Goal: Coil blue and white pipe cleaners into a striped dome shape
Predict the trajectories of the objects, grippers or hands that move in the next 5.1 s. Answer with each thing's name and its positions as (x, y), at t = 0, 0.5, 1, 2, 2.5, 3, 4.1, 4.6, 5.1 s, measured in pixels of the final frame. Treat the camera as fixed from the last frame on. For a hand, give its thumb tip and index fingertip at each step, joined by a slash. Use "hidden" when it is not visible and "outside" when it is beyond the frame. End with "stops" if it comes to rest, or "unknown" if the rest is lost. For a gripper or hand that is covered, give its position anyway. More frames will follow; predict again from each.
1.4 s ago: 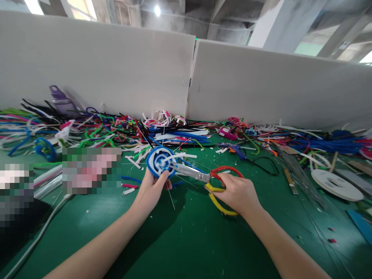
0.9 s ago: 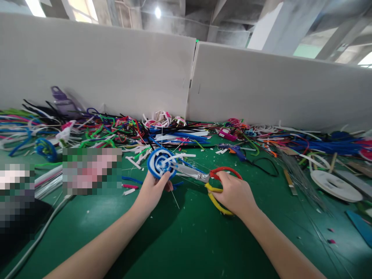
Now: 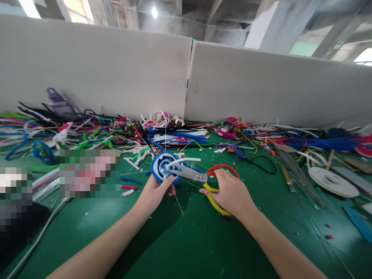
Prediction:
blue and white pipe cleaner coil: (165, 167) (167, 168) (167, 168) (174, 164) (169, 177) (166, 184) stops
scissors with red and yellow handles: (208, 179) (210, 181) (210, 182) (216, 178) (211, 182) (206, 187) stops
left hand: (176, 174)/(173, 176) (175, 175)/(173, 175) (175, 174)/(172, 175) (160, 174)/(165, 156) (151, 167)/(157, 167) (167, 183)/(173, 174) (161, 189)/(162, 175) (162, 193)/(163, 172) (162, 194)/(164, 171)
right hand: (201, 188)/(214, 177) (209, 186)/(217, 180) (210, 188)/(219, 181) (216, 183)/(224, 178) (213, 189)/(220, 181) (211, 196)/(214, 183) stops

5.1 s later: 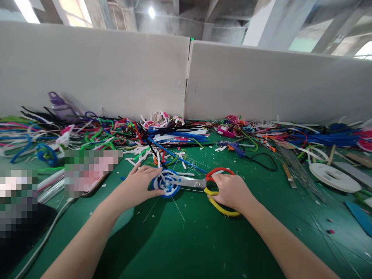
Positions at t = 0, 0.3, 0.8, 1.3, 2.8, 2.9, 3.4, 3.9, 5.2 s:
blue and white pipe cleaner coil: (167, 184) (168, 183) (168, 182) (168, 181) (183, 183) (184, 182) (207, 161) (171, 176) (175, 180)
scissors with red and yellow handles: (207, 184) (206, 184) (204, 182) (207, 181) (220, 175) stops
left hand: (164, 192)/(165, 170) (165, 192)/(165, 171) (167, 191)/(166, 170) (167, 189)/(164, 169) (176, 184)/(181, 166) (176, 184)/(183, 167) (172, 177)/(179, 180) (174, 186)/(172, 180) (176, 190)/(171, 179)
right hand: (210, 193)/(215, 183) (207, 191)/(213, 184) (201, 189)/(211, 181) (209, 188)/(217, 181) (194, 188)/(189, 192) (194, 185)/(191, 193) (221, 174)/(217, 162) (199, 186)/(186, 176) (205, 140)/(202, 138)

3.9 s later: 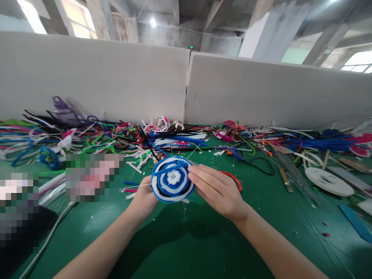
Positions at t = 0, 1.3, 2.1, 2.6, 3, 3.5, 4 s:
blue and white pipe cleaner coil: (173, 179) (176, 183) (171, 181) (170, 180) (171, 177) (176, 168) (179, 177)
left hand: (176, 188)/(173, 183) (178, 193)/(173, 182) (176, 191)/(173, 172) (175, 193)/(168, 168) (176, 189)/(171, 166) (169, 178)/(173, 169) (166, 178)/(171, 175)
right hand: (200, 189)/(188, 179) (205, 145)/(203, 143) (164, 207)/(172, 156) (166, 203)/(169, 159) (168, 195)/(174, 159) (170, 183)/(179, 151) (211, 155)/(207, 151)

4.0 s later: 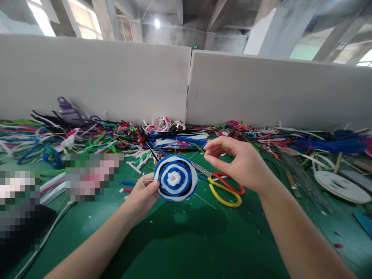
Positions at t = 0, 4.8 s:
blue and white pipe cleaner coil: (176, 179) (167, 203)
right hand: (209, 157)/(205, 152) (157, 230)/(154, 185)

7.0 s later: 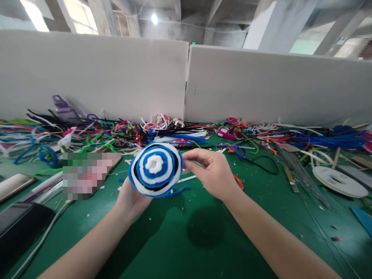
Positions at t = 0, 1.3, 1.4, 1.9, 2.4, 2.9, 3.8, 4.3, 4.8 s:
blue and white pipe cleaner coil: (156, 169) (164, 169) (165, 171) (168, 174) (162, 177) (157, 171) (154, 170) (156, 167) (168, 173)
right hand: (182, 162)/(176, 158) (189, 179)/(169, 151) (187, 185)/(167, 153) (184, 187)/(167, 161) (178, 177)/(163, 163) (177, 177)/(177, 175) (175, 177)/(174, 178) (173, 184)/(165, 169) (165, 195)/(168, 147)

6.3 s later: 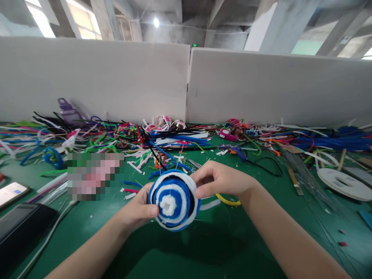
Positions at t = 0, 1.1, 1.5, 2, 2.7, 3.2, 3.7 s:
blue and white pipe cleaner coil: (174, 201) (173, 201) (177, 202) (171, 183) (176, 179) (176, 179) (173, 188)
left hand: (159, 210)/(176, 189) (163, 195)/(173, 194) (167, 200)/(177, 196) (158, 179)/(165, 176) (162, 184)/(177, 180) (164, 183)/(176, 182) (156, 181)/(173, 179)
right hand: (195, 198)/(184, 196) (195, 206)/(185, 200) (203, 205)/(189, 198) (193, 164)/(192, 171) (165, 193)/(169, 159) (164, 194)/(168, 164) (160, 219)/(160, 168)

